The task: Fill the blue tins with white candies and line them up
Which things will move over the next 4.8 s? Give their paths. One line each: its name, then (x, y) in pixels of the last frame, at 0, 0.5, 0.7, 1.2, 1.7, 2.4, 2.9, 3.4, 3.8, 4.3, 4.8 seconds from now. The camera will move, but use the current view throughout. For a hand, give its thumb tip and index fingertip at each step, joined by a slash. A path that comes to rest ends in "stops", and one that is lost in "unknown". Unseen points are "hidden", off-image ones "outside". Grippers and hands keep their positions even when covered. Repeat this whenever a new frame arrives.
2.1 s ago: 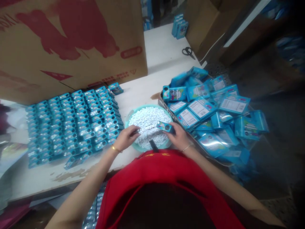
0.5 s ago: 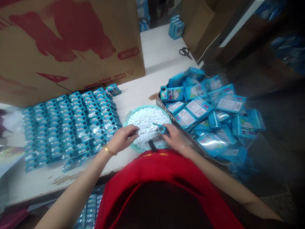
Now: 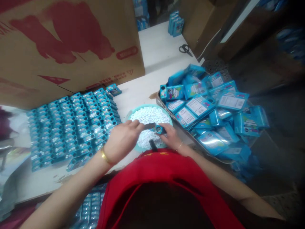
metal scoop: (149, 126) (147, 132) (148, 134) (150, 129) (156, 125) (122, 93) (111, 89) (132, 141) (143, 134) (147, 132) (145, 125)
blue candy tin: (159, 130) (165, 126) (166, 126) (156, 129) (157, 128) (121, 96) (113, 91) (114, 94) stops
blue candy tin: (199, 106) (199, 106) (199, 106) (199, 106) (199, 106) (199, 106) (196, 98) (172, 151) (172, 135) (158, 132) (157, 130)
left hand: (137, 131)/(139, 132) (147, 133)/(149, 130) (143, 134)/(143, 131) (142, 134)/(143, 135) (148, 135)/(151, 121) (118, 99)/(117, 97) (114, 95)/(110, 93) (128, 145)/(130, 142) (145, 135)/(145, 133) (140, 138)/(141, 134) (135, 132)/(138, 132)
right hand: (159, 133)/(158, 125) (166, 131)/(169, 123) (166, 131)/(169, 123) (160, 134)/(157, 126) (157, 134)/(159, 127) (190, 101)/(204, 91) (190, 103)/(199, 94) (184, 145)/(163, 134) (168, 146)/(173, 127) (159, 138)/(159, 123) (156, 138)/(159, 122)

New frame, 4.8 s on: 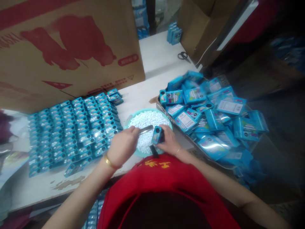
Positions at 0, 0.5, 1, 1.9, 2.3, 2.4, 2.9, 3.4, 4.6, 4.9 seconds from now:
metal scoop: (145, 129) (146, 136) (148, 135) (144, 136) (146, 139) (145, 138) (148, 135) (141, 137) (145, 131) (141, 134)
blue candy tin: (157, 135) (165, 133) (158, 135) (159, 138) (161, 136) (159, 136) (154, 137) (158, 137) (155, 136) (161, 136)
left hand: (136, 137)/(138, 137) (147, 138)/(148, 135) (140, 141)/(141, 138) (145, 139)/(146, 137) (140, 140)/(140, 136) (138, 141)/(140, 136) (139, 140)/(142, 142) (139, 141)/(141, 140) (134, 138)/(136, 137) (139, 138)/(141, 137)
right hand: (156, 142)/(159, 126) (160, 141)/(168, 124) (159, 141)/(159, 127) (156, 142)/(159, 130) (158, 145)/(163, 127) (157, 144)/(160, 127) (153, 145)/(154, 128) (155, 141)/(156, 133) (154, 144)/(156, 127) (159, 143)/(162, 126)

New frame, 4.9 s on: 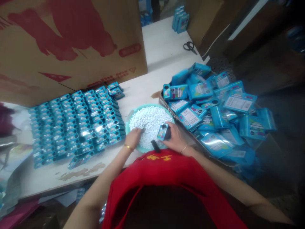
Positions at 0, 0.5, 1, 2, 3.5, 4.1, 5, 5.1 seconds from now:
metal scoop: (143, 130) (147, 135) (153, 130) (122, 92) (148, 133) (150, 130) (146, 130) (146, 132)
blue candy tin: (163, 132) (163, 132) (157, 133) (120, 96) (118, 96) stops
blue candy tin: (192, 116) (192, 116) (192, 116) (192, 116) (172, 136) (162, 128) (165, 132) (165, 132)
left hand: (141, 134)/(142, 133) (140, 136)/(141, 132) (140, 136)/(142, 138) (118, 98)/(118, 94) (148, 135)/(148, 132) (142, 136)/(144, 134) (147, 133)/(148, 132) (147, 134)/(147, 132)
right hand: (162, 139)/(165, 123) (160, 138)/(165, 122) (154, 139)/(157, 123) (201, 123)/(185, 116) (173, 140)/(175, 132) (166, 133)/(162, 125) (165, 135)/(166, 127) (165, 135)/(167, 128)

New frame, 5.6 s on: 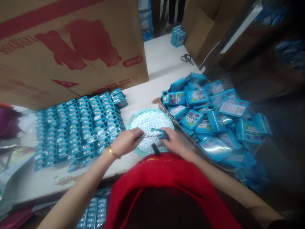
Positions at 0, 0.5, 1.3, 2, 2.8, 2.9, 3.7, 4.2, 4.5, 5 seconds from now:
metal scoop: (150, 135) (138, 133) (149, 136) (144, 135) (151, 134) (152, 133) (149, 138) (151, 137) (151, 134) (154, 128)
blue candy tin: (159, 133) (161, 132) (161, 133) (164, 132) (159, 134) (157, 134) (167, 131) (162, 131) (159, 132) (156, 134)
left hand: (142, 138)/(143, 138) (133, 137)/(133, 138) (141, 139)/(143, 137) (143, 138)/(144, 137) (143, 137)/(144, 138) (142, 136)/(144, 139) (144, 139)/(144, 137) (144, 140)/(145, 138) (142, 137)/(143, 137) (150, 141)/(150, 126)
right hand: (161, 138)/(159, 130) (164, 137)/(162, 129) (163, 138)/(160, 130) (163, 136)/(165, 129) (161, 138)/(158, 130) (160, 138)/(157, 131) (167, 135)/(169, 127) (166, 135)/(163, 127) (163, 137)/(159, 128) (157, 140)/(157, 132)

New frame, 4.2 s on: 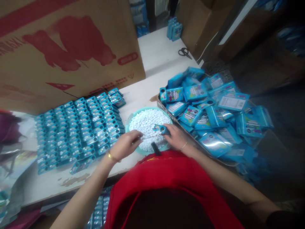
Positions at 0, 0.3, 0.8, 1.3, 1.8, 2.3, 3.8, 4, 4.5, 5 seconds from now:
metal scoop: (149, 136) (149, 134) (151, 127) (123, 99) (125, 105) (147, 136) (148, 132) (149, 131) (148, 132) (147, 135)
blue candy tin: (161, 129) (158, 130) (154, 133) (122, 105) (120, 106) stops
blue candy tin: (172, 95) (172, 95) (172, 95) (167, 94) (174, 87) (174, 139) (157, 131) (156, 130) (168, 126) (161, 129)
left hand: (142, 140)/(143, 138) (140, 137)/(141, 137) (148, 140)/(147, 125) (123, 106)/(120, 103) (122, 112)/(121, 108) (146, 141)/(147, 140) (140, 137)/(142, 137) (138, 137)/(142, 136) (148, 136)/(149, 134) (139, 140)/(141, 137)
right hand: (164, 134)/(161, 126) (162, 135)/(157, 127) (155, 139)/(155, 131) (170, 98)/(161, 89) (171, 95)/(167, 90) (174, 137)/(176, 130) (161, 134)/(157, 128) (161, 134)/(156, 128) (168, 131)/(171, 123) (164, 133)/(162, 126)

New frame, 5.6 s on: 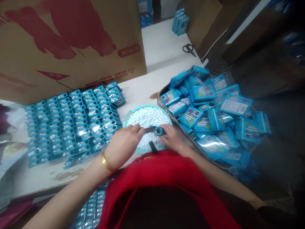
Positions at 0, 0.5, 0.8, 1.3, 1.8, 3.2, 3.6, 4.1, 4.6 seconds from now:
metal scoop: (150, 130) (143, 135) (147, 133) (149, 133) (142, 134) (141, 130) (148, 133) (144, 133) (151, 130)
blue candy tin: (159, 130) (164, 130) (166, 129) (156, 132) (161, 129) (163, 127) (166, 127) (163, 125) (156, 130)
left hand: (135, 135)/(139, 136) (144, 136)/(145, 134) (139, 137)/(140, 133) (139, 137)/(142, 138) (139, 137)/(140, 136) (138, 135)/(139, 134) (143, 135)/(143, 132) (135, 136)/(137, 133) (137, 136)/(141, 137)
right hand: (160, 134)/(157, 127) (164, 135)/(167, 127) (165, 135)/(168, 127) (158, 136)/(156, 129) (162, 134)/(163, 125) (163, 132)/(166, 124) (165, 132)/(168, 124) (162, 130)/(164, 123) (157, 134)/(156, 127)

